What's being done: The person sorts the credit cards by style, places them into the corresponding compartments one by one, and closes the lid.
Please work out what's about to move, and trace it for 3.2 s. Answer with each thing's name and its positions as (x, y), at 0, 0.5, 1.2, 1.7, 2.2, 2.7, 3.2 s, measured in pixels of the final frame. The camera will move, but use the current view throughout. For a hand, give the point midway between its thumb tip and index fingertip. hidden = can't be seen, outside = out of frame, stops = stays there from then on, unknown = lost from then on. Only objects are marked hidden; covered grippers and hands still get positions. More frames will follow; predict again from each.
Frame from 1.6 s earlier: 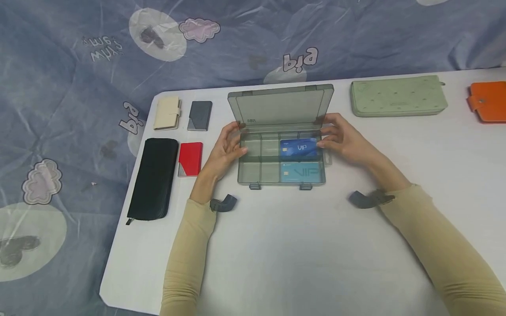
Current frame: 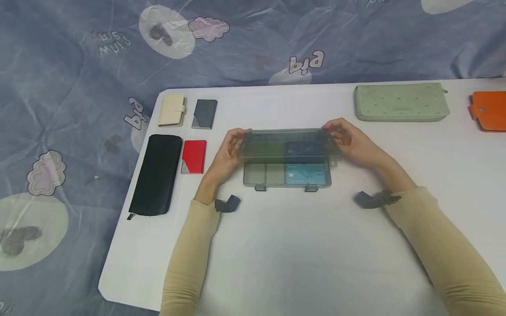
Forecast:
left hand: (252, 144) (251, 144) (258, 148) (274, 165) (271, 169) (272, 169) (276, 172)
right hand: (336, 138) (333, 138) (332, 153) (322, 179) (318, 174) (314, 177) (313, 177)

